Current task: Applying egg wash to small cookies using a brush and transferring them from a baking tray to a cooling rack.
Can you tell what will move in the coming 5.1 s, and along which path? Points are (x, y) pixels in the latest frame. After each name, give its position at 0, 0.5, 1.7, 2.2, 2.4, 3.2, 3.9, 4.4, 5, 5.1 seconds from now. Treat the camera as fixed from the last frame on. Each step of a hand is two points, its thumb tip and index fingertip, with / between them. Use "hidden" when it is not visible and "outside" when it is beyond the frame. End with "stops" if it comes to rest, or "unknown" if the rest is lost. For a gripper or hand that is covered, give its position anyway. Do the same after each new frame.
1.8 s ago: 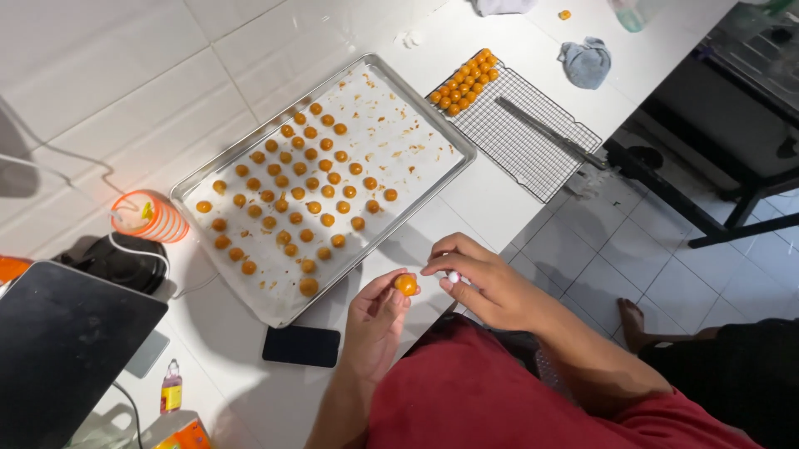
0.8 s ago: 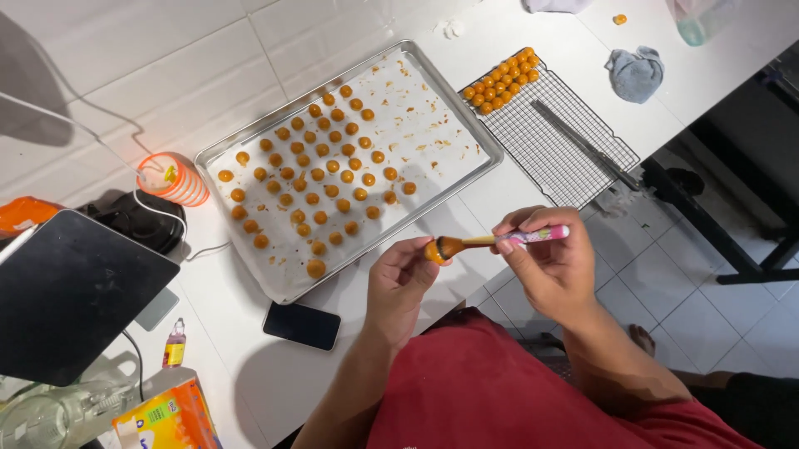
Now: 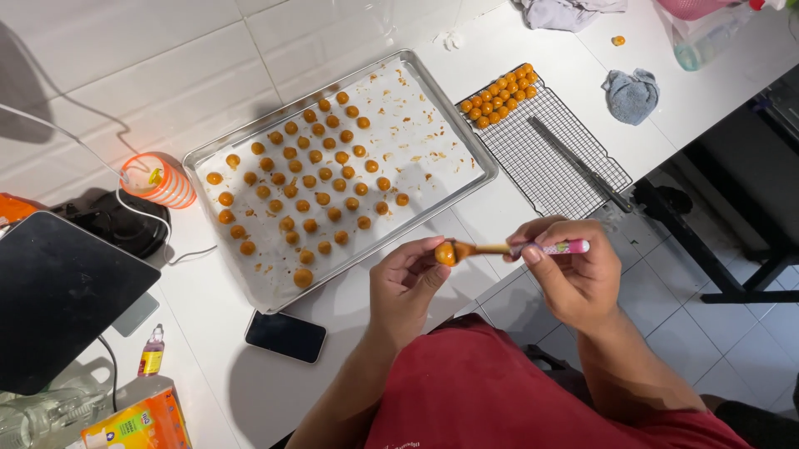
brush with pink-tipped handle: (518, 249) (510, 249) (516, 262) (507, 274) (500, 281) (448, 302) (438, 318) (433, 326) (444, 307) (444, 308)
small round golden cookie: (446, 254) (436, 265) (436, 276) (431, 285) (426, 286) (388, 302) (376, 319) (364, 319) (378, 318) (385, 310)
left hand: (446, 269)/(440, 241) (434, 282)/(433, 250) (432, 289)/(435, 258) (426, 298)/(429, 267) (423, 300)/(428, 267) (392, 315)/(397, 281) (379, 329)/(386, 295) (363, 329)/(379, 292) (373, 327)/(382, 295) (382, 319)/(389, 286)
right hand: (530, 247)/(542, 243) (526, 248)/(532, 245) (534, 262)/(539, 257) (528, 274)/(533, 269) (520, 277)/(525, 274) (468, 302)/(473, 298) (458, 317)/(462, 312) (455, 323)/(458, 319) (468, 306)/(473, 301) (466, 301)/(466, 300)

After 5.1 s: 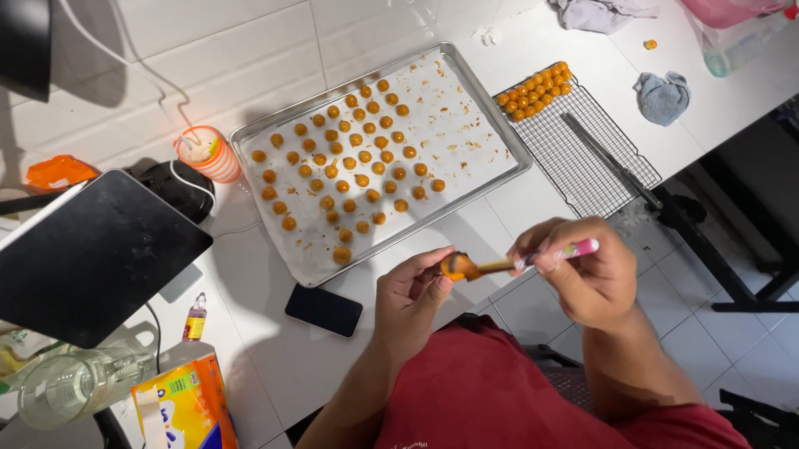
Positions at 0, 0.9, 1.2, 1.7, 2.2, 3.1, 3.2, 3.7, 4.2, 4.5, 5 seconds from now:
brush with pink-tipped handle: (522, 261) (617, 186) (652, 142) (594, 86) (590, 83) (477, 96) (448, 106) (432, 108) (500, 227) (485, 277) (491, 297)
small round golden cookie: (453, 268) (583, 190) (624, 141) (582, 85) (574, 86) stops
small round golden cookie: (402, 110) (402, 110) (402, 110) (402, 110) (402, 110) (402, 110) (402, 110) (404, 106) (472, 231) (451, 279) (457, 291)
left hand: (446, 279)/(450, 250) (575, 195)/(560, 179) (568, 180)/(554, 174) (389, 285)/(408, 283) (366, 297)/(383, 297) (435, 303)/(420, 300) (427, 343)/(411, 338) (417, 375)/(400, 371) (447, 249)/(443, 225) (426, 279)/(424, 255) (272, 258)/(199, 250)
right hand: (545, 254)/(546, 252) (602, 202)/(590, 167) (626, 152)/(620, 137) (581, 89)/(582, 82) (577, 93)/(578, 77) (449, 106)/(448, 94) (419, 115)/(422, 105) (401, 108)/(406, 99) (475, 244)/(463, 225) (454, 295)/(440, 269) (461, 307)/(452, 280)

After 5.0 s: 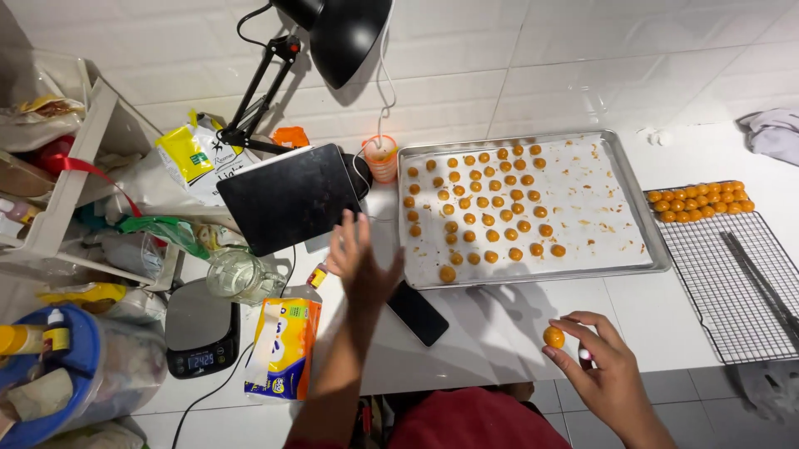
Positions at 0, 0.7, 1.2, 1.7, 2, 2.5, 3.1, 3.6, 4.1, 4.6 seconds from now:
brush with pink-tipped handle: (586, 358) (535, 373) (609, 349) (652, 363) (706, 357) (763, 354) outside (761, 340) (722, 347) (697, 362)
small round golden cookie: (553, 337) (490, 362) (493, 318) (561, 324) (599, 323) (660, 323) (675, 316) (649, 316) (619, 314) (609, 319)
left hand: (404, 246)/(362, 217) (481, 360)/(494, 349) (490, 324)/(493, 304) (548, 331)/(556, 309) (585, 326)/(592, 308) (645, 324)/(650, 306) (659, 321)/(667, 304) (638, 318)/(645, 302) (609, 320)/(618, 300) (602, 325)/(611, 305)
right hand: (550, 355)/(551, 325) (497, 383)/(498, 333) (623, 374)/(610, 356) (660, 369)/(663, 368) (715, 370)/(720, 369) (782, 362)/(785, 361) outside (780, 351)/(786, 351) (737, 357)/(739, 354) (716, 372)/(720, 369)

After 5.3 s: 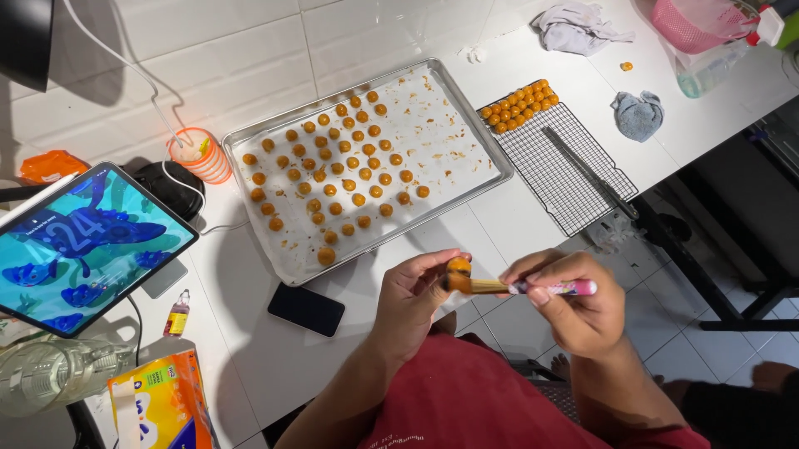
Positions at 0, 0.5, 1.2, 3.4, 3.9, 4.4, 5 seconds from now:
brush with pink-tipped handle: (519, 287) (529, 284) (575, 272) (582, 118) (586, 115) (546, 138) (435, 160)
small round golden cookie: (458, 267) (449, 283) (477, 254) (556, 112) (559, 109) stops
left hand: (456, 278)/(460, 250) (439, 294)/(448, 266) (477, 263)/(476, 239) unknown
right hand: (536, 287)/(537, 286) (546, 284)/(547, 281) (591, 276)/(591, 271) (559, 115)/(565, 107) (562, 111)/(568, 104) (517, 141)/(520, 129) (403, 169)/(407, 158)

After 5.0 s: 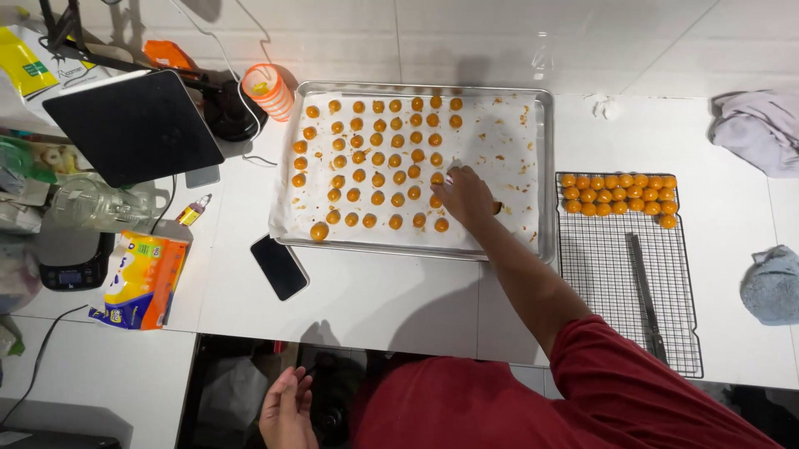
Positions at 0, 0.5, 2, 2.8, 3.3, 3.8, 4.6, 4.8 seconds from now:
brush with pink-tipped handle: (474, 195) (466, 191) (319, 338) (292, 386) (301, 386) (292, 381) (290, 357) (296, 369)
small round golden cookie: (437, 180) (438, 178) (263, 302) (282, 330) (282, 333) (280, 322) (271, 323) (267, 323)
left hand: (289, 374)/(292, 369) (279, 364)/(281, 358) (260, 316)/(278, 282) (270, 336)/(302, 304) (271, 342)/(303, 313) (269, 331)/(301, 304) (264, 329)/(290, 304) (263, 330)/(287, 306)
right hand: (434, 186)/(449, 177) (432, 181)/(444, 174) (319, 359)/(331, 332) (294, 393)/(302, 410) (305, 394)/(311, 405) (299, 390)/(304, 404) (293, 372)/(294, 385) (302, 381)/(306, 393)

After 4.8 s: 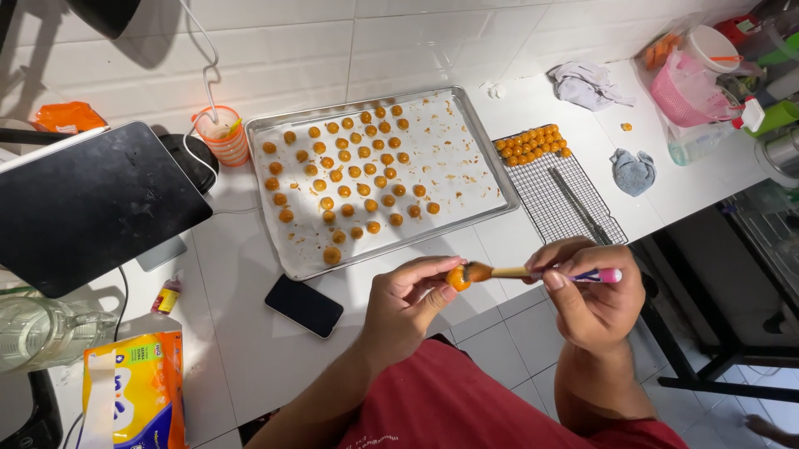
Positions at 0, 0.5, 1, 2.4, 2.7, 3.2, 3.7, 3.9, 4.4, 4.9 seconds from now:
brush with pink-tipped handle: (541, 273) (540, 268) (540, 272) (600, 320) (616, 305) (649, 243) (682, 219) (650, 204) (598, 180) (572, 171)
small round golden cookie: (458, 278) (456, 272) (452, 273) (444, 296) (460, 289) (557, 257) (579, 233) (581, 242) (586, 170) (549, 157)
left hand: (454, 289)/(459, 261) (451, 284)/(454, 256) (451, 283)/(449, 256) (441, 299)/(443, 286) (460, 292)/(457, 279) (560, 261)/(554, 245) (580, 238)/(571, 225) (575, 248)/(564, 234) (512, 255)/(496, 246) (357, 328)/(366, 335)
right hand: (552, 276)/(569, 276) (546, 276)/(563, 278) (552, 281)/(567, 281) (596, 332)/(602, 327) (610, 312)/(624, 306) (659, 247)/(666, 249) (666, 216)/(655, 211) (595, 254)/(590, 224) (581, 175)/(586, 168) (544, 162)/(555, 159)

